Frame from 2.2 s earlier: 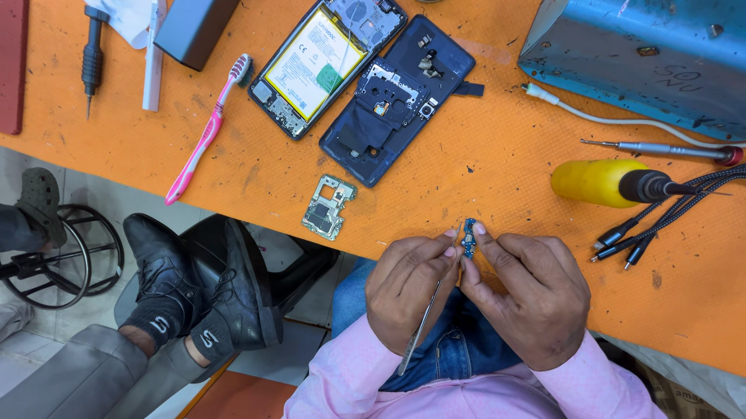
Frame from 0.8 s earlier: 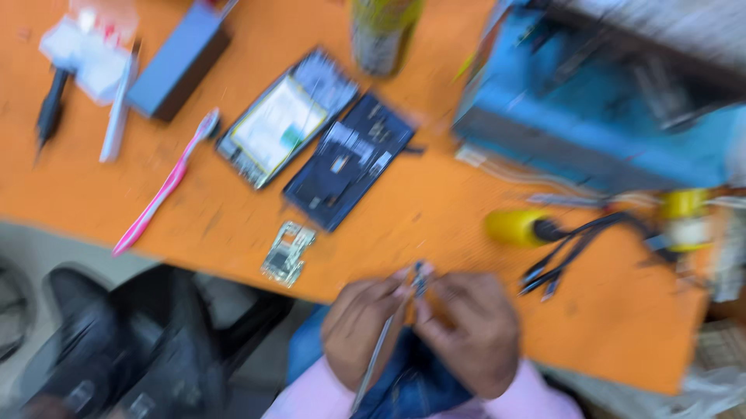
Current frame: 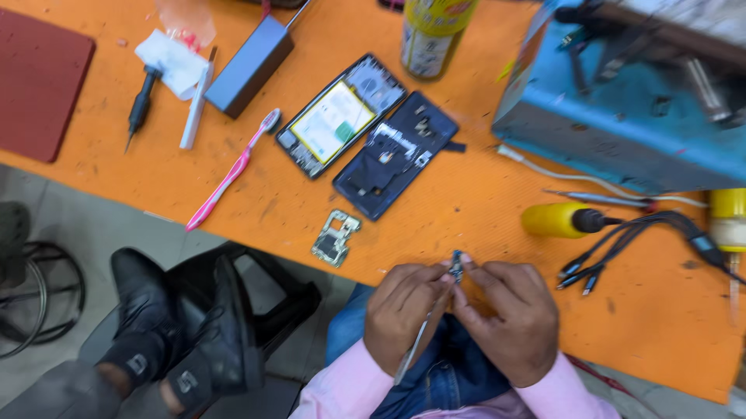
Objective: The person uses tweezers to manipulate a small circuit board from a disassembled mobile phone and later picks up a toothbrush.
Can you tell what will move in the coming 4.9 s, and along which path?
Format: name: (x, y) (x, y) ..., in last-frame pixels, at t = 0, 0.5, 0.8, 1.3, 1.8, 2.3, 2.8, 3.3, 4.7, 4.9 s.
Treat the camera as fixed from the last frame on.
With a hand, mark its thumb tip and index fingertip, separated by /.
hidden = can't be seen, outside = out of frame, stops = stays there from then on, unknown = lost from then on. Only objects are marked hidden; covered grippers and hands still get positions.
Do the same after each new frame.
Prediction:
metal tweezers: (422, 331) (427, 322) (433, 325) (431, 321) (427, 315) (427, 316) (427, 314) (433, 318) stops
small blue circuit board: (457, 267) (467, 253) stops
left hand: (447, 292)/(444, 279) (462, 276)/(453, 267) (462, 272)/(453, 269) (460, 273)/(452, 266) (460, 271)/(450, 265) (462, 272)/(452, 266) (460, 271)/(452, 263) (460, 270)/(452, 263) (463, 274)/(454, 264) (463, 278)/(456, 266)
right hand: (460, 293)/(467, 260) (468, 279)/(478, 245) stops

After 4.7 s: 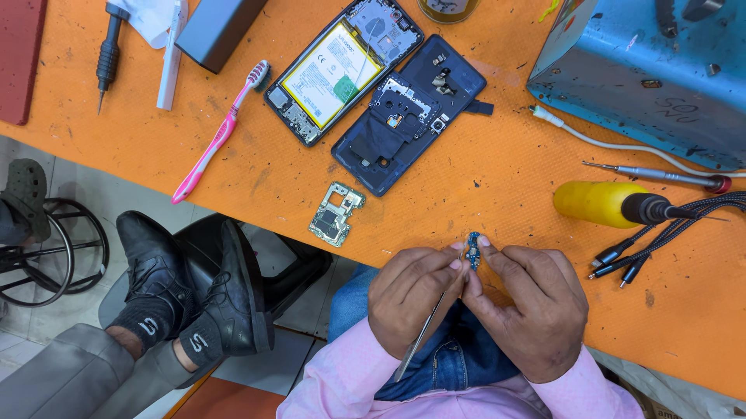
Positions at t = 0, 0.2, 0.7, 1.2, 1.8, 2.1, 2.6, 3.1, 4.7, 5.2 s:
small blue circuit board: (473, 250) (473, 251) (472, 250) (471, 251) (482, 252) (492, 245) (482, 239) stops
left hand: (466, 272)/(457, 261) (467, 276)/(459, 264) (466, 273)/(457, 261) (466, 275)/(460, 262) (464, 281)/(457, 271) (463, 287)/(460, 274) (462, 274)/(456, 270) stops
right hand: (471, 275)/(485, 243) (470, 275)/(484, 243) (470, 274)/(484, 242) (470, 276)/(483, 242) (487, 275)/(486, 241) (494, 258)/(501, 233) stops

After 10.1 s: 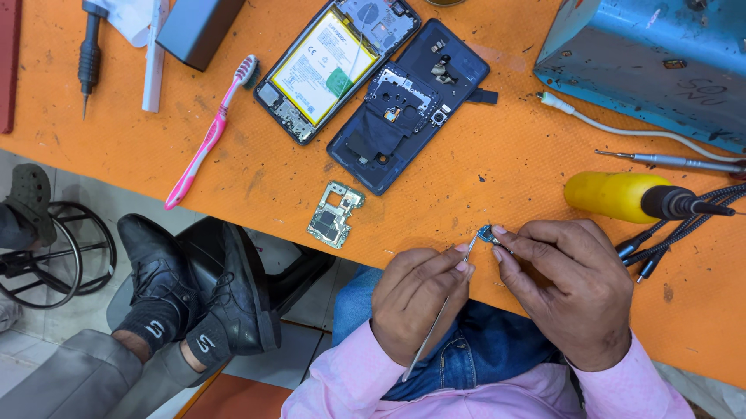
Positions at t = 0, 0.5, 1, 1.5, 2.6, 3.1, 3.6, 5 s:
metal tweezers: (442, 310) (441, 306) (457, 308) stops
left hand: (471, 276)/(465, 276) (460, 272)/(457, 263) (490, 266)/(478, 257) stops
right hand: (500, 252)/(508, 238) (499, 262)/(506, 217) (500, 265)/(508, 221) (497, 263)/(508, 226) stops

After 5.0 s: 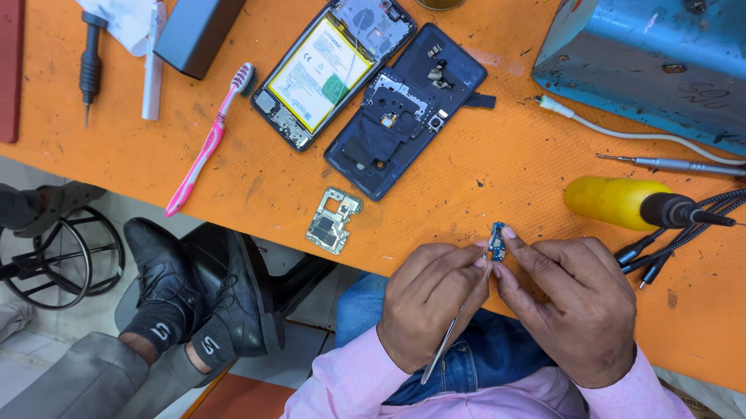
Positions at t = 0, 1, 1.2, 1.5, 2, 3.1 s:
metal tweezers: (456, 317) (435, 227) (433, 216) (423, 203) stops
pink and white toothbrush: (211, 140) (211, 140) (211, 140) (200, 133) (424, 293) (451, 311)
left hand: (487, 273)/(478, 264) (450, 221)/(456, 201) (431, 200)/(443, 173) (229, 138)/(205, 108) (426, 295)/(415, 245) (459, 294)/(456, 247)
right hand: (502, 269)/(509, 235) (505, 267)/(515, 230) (509, 270)/(520, 235) (498, 267)/(515, 233) (604, 232)/(688, 183) (629, 231)/(614, 202)

